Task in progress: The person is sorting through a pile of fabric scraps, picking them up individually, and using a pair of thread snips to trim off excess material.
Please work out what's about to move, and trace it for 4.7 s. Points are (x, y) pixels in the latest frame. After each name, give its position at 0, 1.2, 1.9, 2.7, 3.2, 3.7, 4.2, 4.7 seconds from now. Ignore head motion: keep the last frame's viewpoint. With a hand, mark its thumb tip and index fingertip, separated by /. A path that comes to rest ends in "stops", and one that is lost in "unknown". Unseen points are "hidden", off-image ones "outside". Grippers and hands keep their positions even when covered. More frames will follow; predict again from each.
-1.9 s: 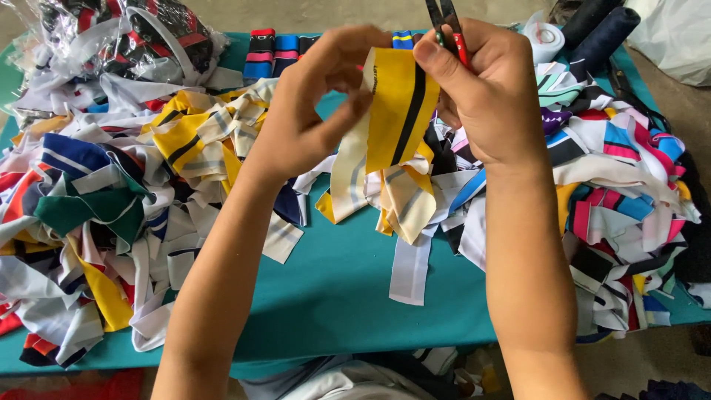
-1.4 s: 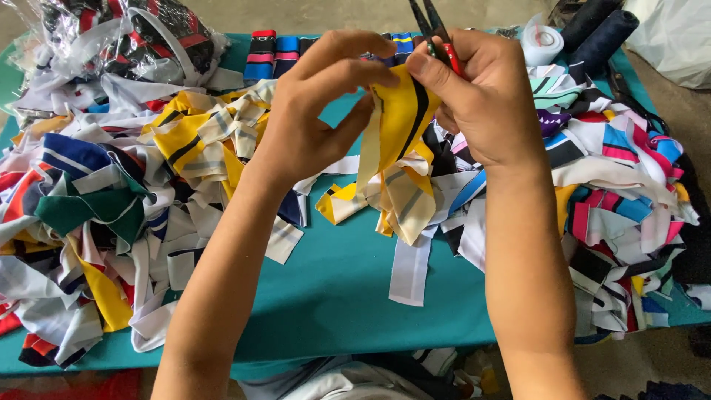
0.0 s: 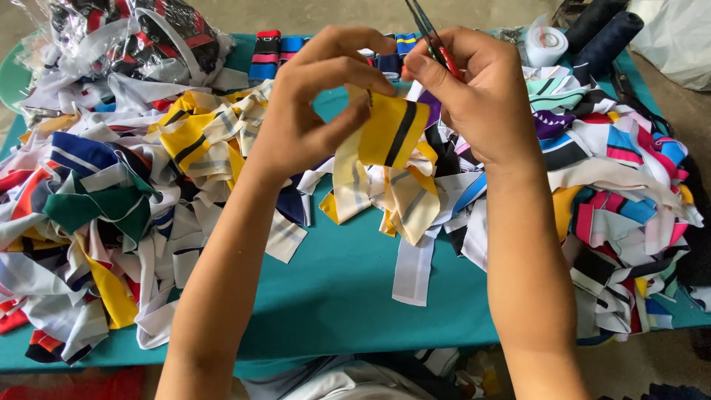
red and green thread snips: (435, 44) (620, 18) (626, 14) (612, 14) (601, 15) (601, 18) (609, 16) (610, 14)
yellow black-striped fabric strip with cream layer: (383, 139) (452, 80) (465, 100) (476, 112) (473, 112) (473, 111) (477, 105) (476, 103)
left hand: (369, 97)/(391, 95) (350, 130)/(380, 117) (344, 189)/(346, 170) (352, 143)/(358, 140) (350, 125)/(341, 108) (369, 172)/(367, 169) (365, 143)/(369, 141) (360, 174)/(360, 168)
right hand: (409, 57)/(409, 61) (597, 3)/(594, 25) (599, 13)/(597, 20) (585, 17)/(586, 15) (574, 15)/(571, 22) (569, 13)/(575, 19) (583, 12)/(581, 10) (583, 16)/(582, 11)

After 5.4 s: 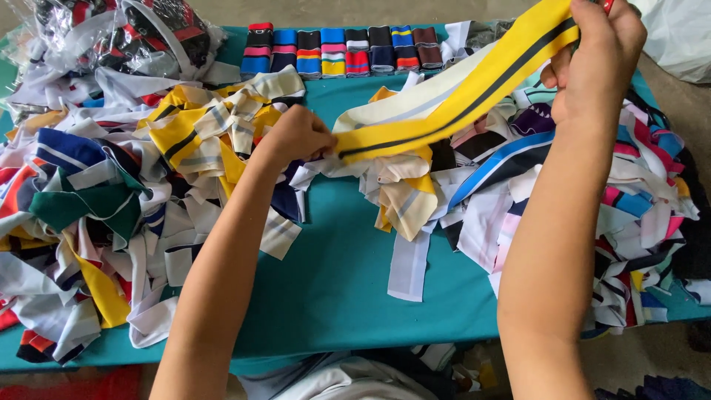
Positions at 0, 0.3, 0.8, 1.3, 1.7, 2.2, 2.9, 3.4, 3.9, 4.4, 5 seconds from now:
red and green thread snips: (608, 6) (603, 6) (601, 7) (630, 19) (551, 48) (566, 44) (536, 51) (548, 51) (534, 47) (530, 48) (539, 46)
yellow black-striped fabric strip with cream layer: (461, 100) (457, 98) (457, 99) (441, 81) (382, 87) (390, 96) (392, 97) (383, 83) (379, 83) (372, 85) (380, 91)
left hand: (340, 142)/(334, 146) (337, 151)/(326, 151) (336, 158)/(332, 152) (294, 98)/(293, 78) (244, 68)/(244, 54) (264, 84)/(251, 71) (271, 95)/(266, 90) (249, 75)/(235, 63) (244, 79)/(233, 67) (238, 77)/(228, 64) (250, 83)/(241, 72)
right hand: (580, 3)/outside (574, 4)/(572, 3) (574, 5)/(571, 9) (594, 20)/(600, 19) (521, 66)/(524, 62) (513, 74)/(539, 70) (506, 68)/(521, 69) (506, 69)/(522, 70) (503, 72)/(514, 66) (496, 80)/(505, 63) (510, 66)/(518, 67)

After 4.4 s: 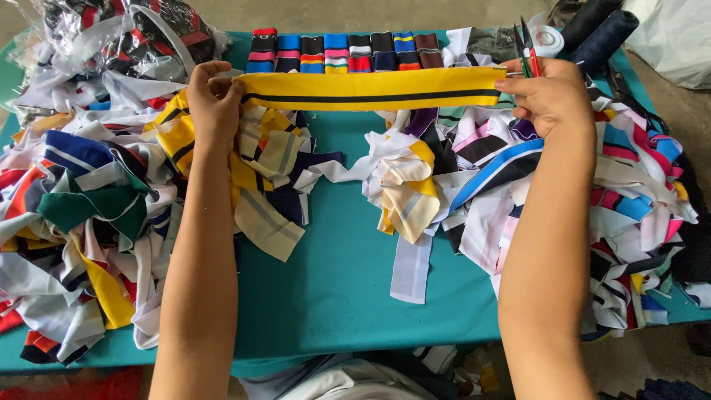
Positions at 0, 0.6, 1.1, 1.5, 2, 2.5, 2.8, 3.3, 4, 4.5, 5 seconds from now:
red and green thread snips: (528, 53) (537, 51) (459, 73) (413, 79) (420, 79) (419, 84) (412, 84) (408, 94) (405, 94) (404, 93) (400, 97)
yellow black-striped fabric strip with cream layer: (372, 89) (381, 95) (408, 121) (375, 141) (344, 106) (351, 110) (352, 117) (353, 120) (347, 116) stops
left hand: (240, 80)/(230, 67) (252, 86)/(244, 75) (395, 127)/(403, 77) (398, 143)/(387, 139) (356, 74)/(349, 65) (365, 85)/(361, 73) (369, 89)/(370, 71) (373, 101)/(376, 89) (367, 94)/(368, 82) (364, 91)/(364, 83) (366, 100)/(370, 91)
right hand: (494, 84)/(503, 68) (508, 71)/(516, 71) (430, 96)/(428, 90) (392, 114)/(394, 108) (427, 51)/(428, 105) (424, 56)/(417, 119) (416, 63)/(420, 119) (408, 74)/(417, 125) (401, 73)/(414, 119) (402, 74)/(416, 118) (395, 80)/(414, 127)

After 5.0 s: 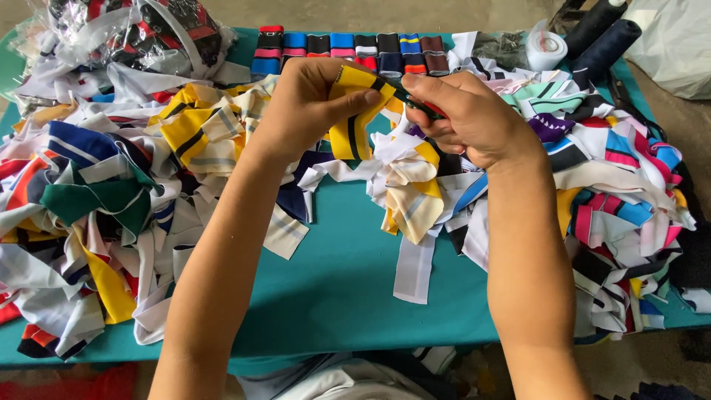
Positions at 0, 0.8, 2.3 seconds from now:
red and green thread snips: (409, 98) (406, 101) (414, 81)
yellow black-striped fabric strip with cream layer: (353, 118) (360, 122) (300, 105)
left hand: (375, 100)/(379, 91) (385, 114)/(380, 113) (272, 60)/(289, 39)
right hand: (405, 81)/(422, 128) (398, 82)/(417, 129) (417, 61)/(420, 113)

